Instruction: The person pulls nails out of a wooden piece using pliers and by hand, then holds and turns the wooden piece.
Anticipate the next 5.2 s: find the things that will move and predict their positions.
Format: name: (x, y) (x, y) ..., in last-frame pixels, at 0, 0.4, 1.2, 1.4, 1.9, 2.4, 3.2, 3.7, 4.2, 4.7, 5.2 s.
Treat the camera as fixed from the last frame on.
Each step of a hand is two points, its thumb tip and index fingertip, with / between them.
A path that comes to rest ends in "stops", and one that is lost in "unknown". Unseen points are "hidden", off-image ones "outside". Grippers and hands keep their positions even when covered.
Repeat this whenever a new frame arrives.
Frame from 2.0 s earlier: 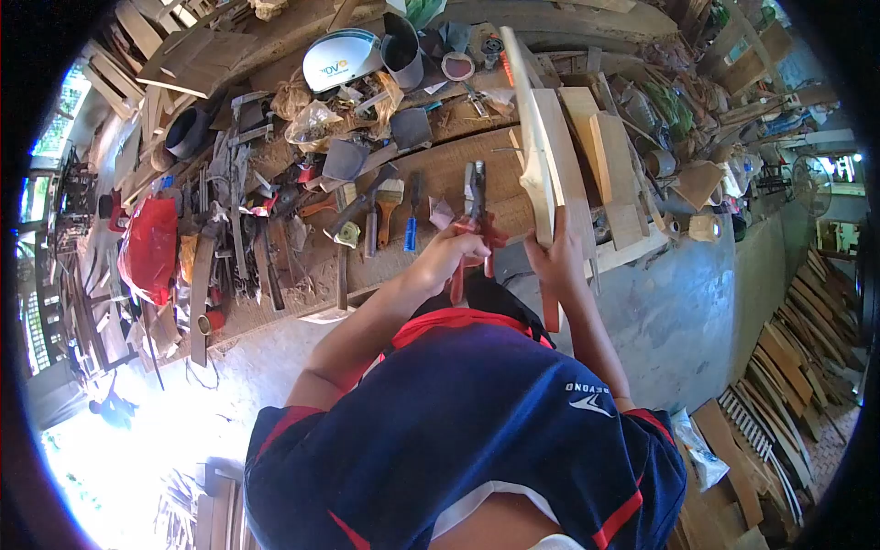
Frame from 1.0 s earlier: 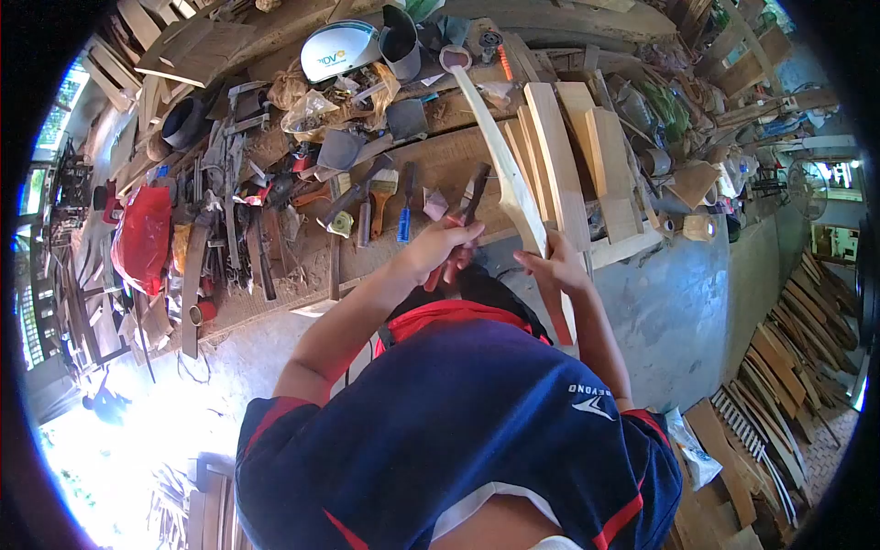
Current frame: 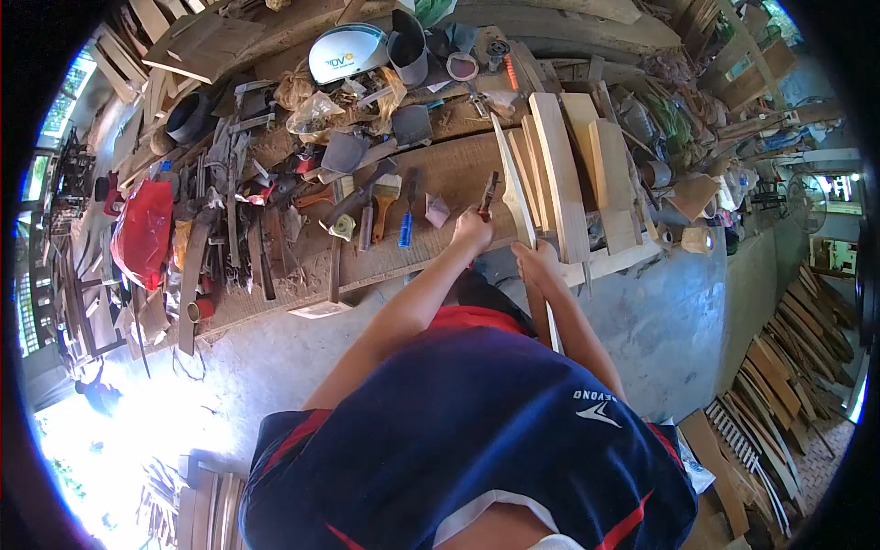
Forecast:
curved pale wooden piece: (521, 213) (528, 213) (534, 251) (530, 255) (532, 254) (536, 250) (513, 251) (515, 248) (505, 216) (492, 227) (495, 227)
red-handled pliers: (484, 209) (491, 205) (470, 220) (466, 228) (465, 227) (469, 223) (459, 240) (441, 254) (449, 244) (455, 240) (457, 242)
left hand: (489, 213)/(481, 214) (495, 214)/(486, 213) (460, 230)/(462, 212) (456, 242)/(454, 228) (460, 254)/(471, 231) (466, 237)/(462, 226) (468, 244)/(464, 250) (453, 260)/(453, 264) (454, 246)/(465, 253) (459, 242)/(473, 244) (463, 245)/(477, 248)
right hand: (513, 245)/(519, 257) (519, 244)/(525, 257) (554, 281)/(553, 293) (554, 284)/(553, 296) (554, 280)/(554, 292) (548, 271)/(545, 284) (509, 242)/(502, 263) (508, 248)/(505, 267) (497, 253)/(508, 235) (496, 265)/(511, 238) (498, 266)/(513, 239)

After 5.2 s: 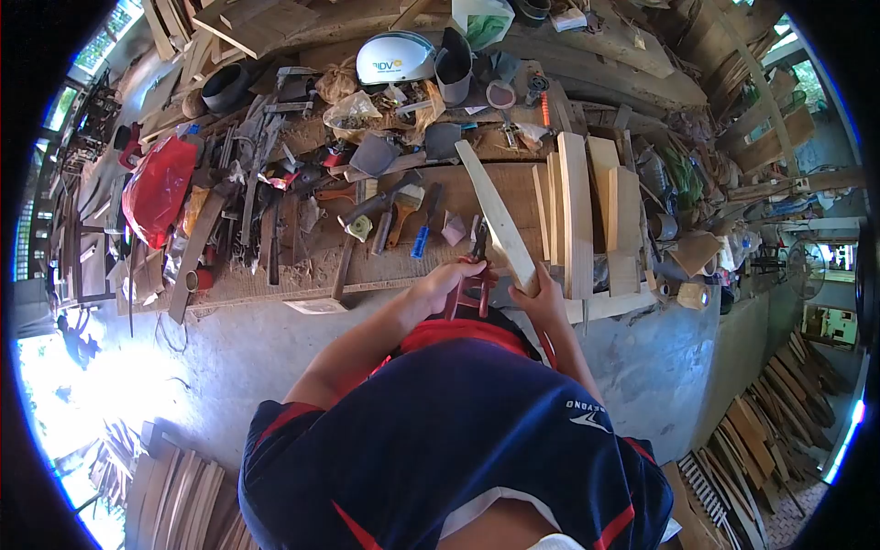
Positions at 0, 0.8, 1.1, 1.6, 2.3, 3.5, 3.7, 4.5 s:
curved pale wooden piece: (513, 252) (520, 243) (530, 244) (539, 247) (548, 267) (591, 230) (581, 237) (567, 234)
red-handled pliers: (476, 260) (489, 246) (498, 247) (494, 249) (474, 266) (454, 246) (476, 250) (484, 230)
left hand: (481, 263)/(493, 268) (492, 273)/(499, 262) (492, 276)/(504, 264) (490, 279)/(501, 267) (466, 291)/(474, 269) (442, 270)/(462, 254) (467, 279)/(486, 267) (489, 252)/(477, 255)
right hand: (510, 289)/(527, 266) (513, 284)/(527, 271) (518, 285)/(529, 264) (528, 288)/(533, 272) (552, 329)/(543, 307) (607, 289)/(606, 259) (602, 291)/(599, 260) (567, 262)/(582, 248)

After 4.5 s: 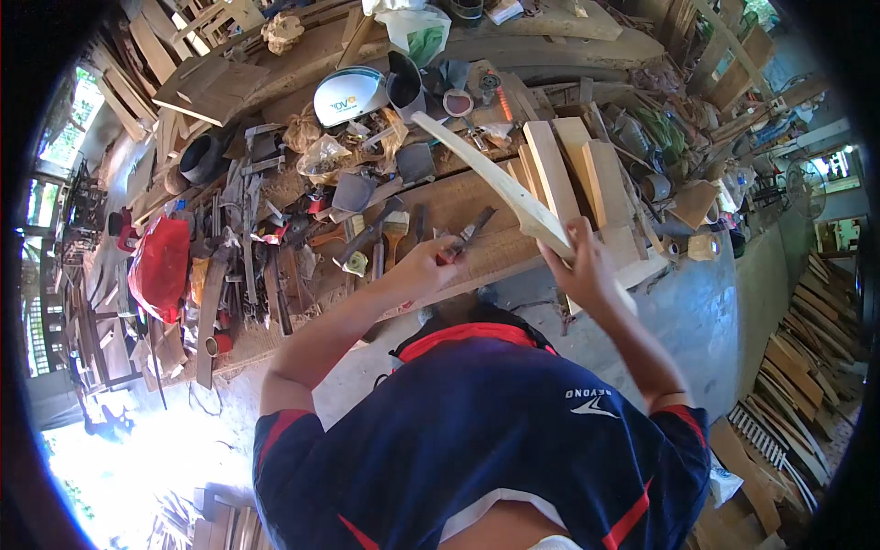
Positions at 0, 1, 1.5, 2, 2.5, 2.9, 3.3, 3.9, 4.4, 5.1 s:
curved pale wooden piece: (542, 224) (488, 263) (488, 265) (487, 265) (483, 265) (483, 263) (485, 264) (481, 262) (480, 257) (489, 258)
red-handled pliers: (459, 242) (440, 284) stops
left hand: (469, 262)/(459, 266) (444, 297)/(436, 299) (438, 288)/(428, 293) (433, 298)/(430, 304) (435, 292)/(434, 304) (436, 297)/(432, 301) (435, 301)/(430, 300) (445, 291)/(441, 297) (444, 294)/(448, 306) (446, 290)/(453, 306)
right hand: (549, 251)/(561, 234) (484, 270)/(496, 264) (487, 272)/(496, 266) (482, 274)/(493, 268) (480, 274)/(491, 268) (481, 272)/(491, 267) (482, 272)/(493, 268) (477, 269)/(487, 265) (478, 265)/(488, 261) (484, 265)/(493, 259)

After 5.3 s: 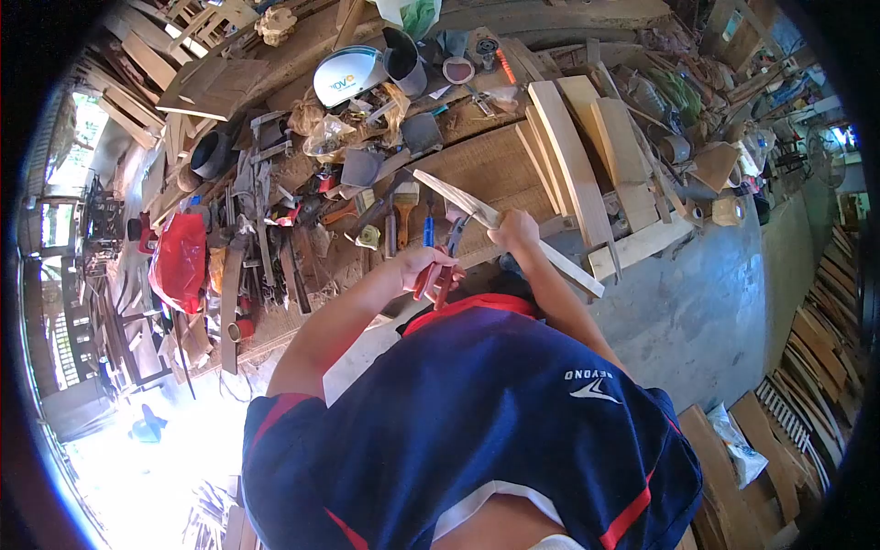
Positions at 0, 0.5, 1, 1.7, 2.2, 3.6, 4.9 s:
curved pale wooden piece: (496, 221) (498, 223) (500, 221) (502, 220) (505, 215) (504, 216) (480, 204)
red-handled pliers: (447, 253) (451, 252) (453, 249) (455, 246) (457, 240) (465, 245) (459, 230)
left hand: (455, 260)/(463, 272) (460, 260)/(466, 274) (463, 258)/(465, 271) (465, 256)/(468, 272) (467, 251)/(456, 260) (477, 245)/(474, 257) (472, 227)/(467, 238)
right hand: (494, 231)/(503, 225) (495, 231)/(503, 226) (496, 231)/(503, 225) (498, 229)/(507, 222) (499, 222)/(510, 217) (497, 222)/(509, 218) (472, 192)/(479, 202)

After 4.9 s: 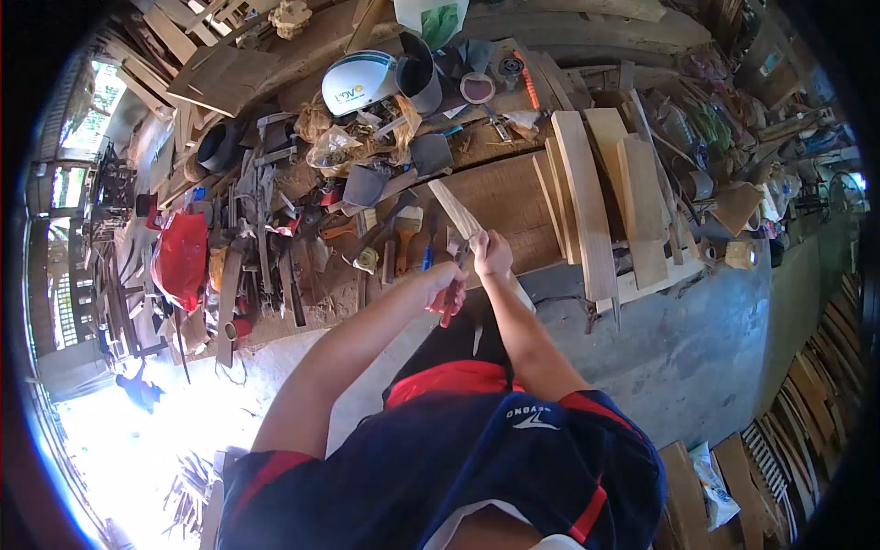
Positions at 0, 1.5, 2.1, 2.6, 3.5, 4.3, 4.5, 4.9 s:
red-handled pliers: (455, 275) (422, 235) (424, 224) stops
left hand: (469, 273)/(461, 285) (428, 235)/(420, 236) (420, 242)/(422, 225) (424, 232)/(420, 221) (419, 241)/(418, 222) (421, 233)/(419, 221) (418, 231)/(424, 215) (425, 227)/(421, 217)
right hand: (475, 232)/(481, 241) (480, 218)/(490, 198) stops

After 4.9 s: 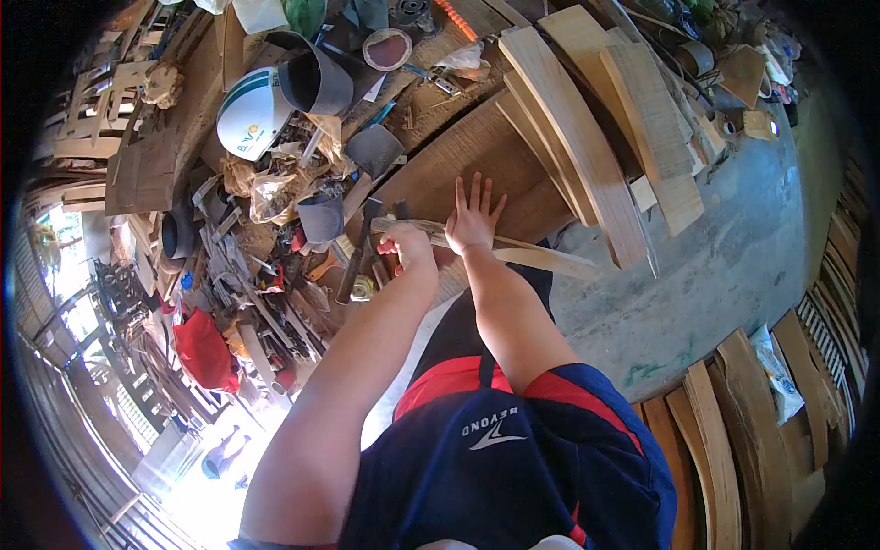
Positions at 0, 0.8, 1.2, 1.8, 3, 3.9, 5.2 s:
left hand: (399, 250)/(390, 239) (395, 270)/(390, 253) (403, 264)/(396, 251) (412, 258)/(401, 252) (398, 257)/(395, 244) (388, 238)/(387, 233) (413, 258)/(401, 237)

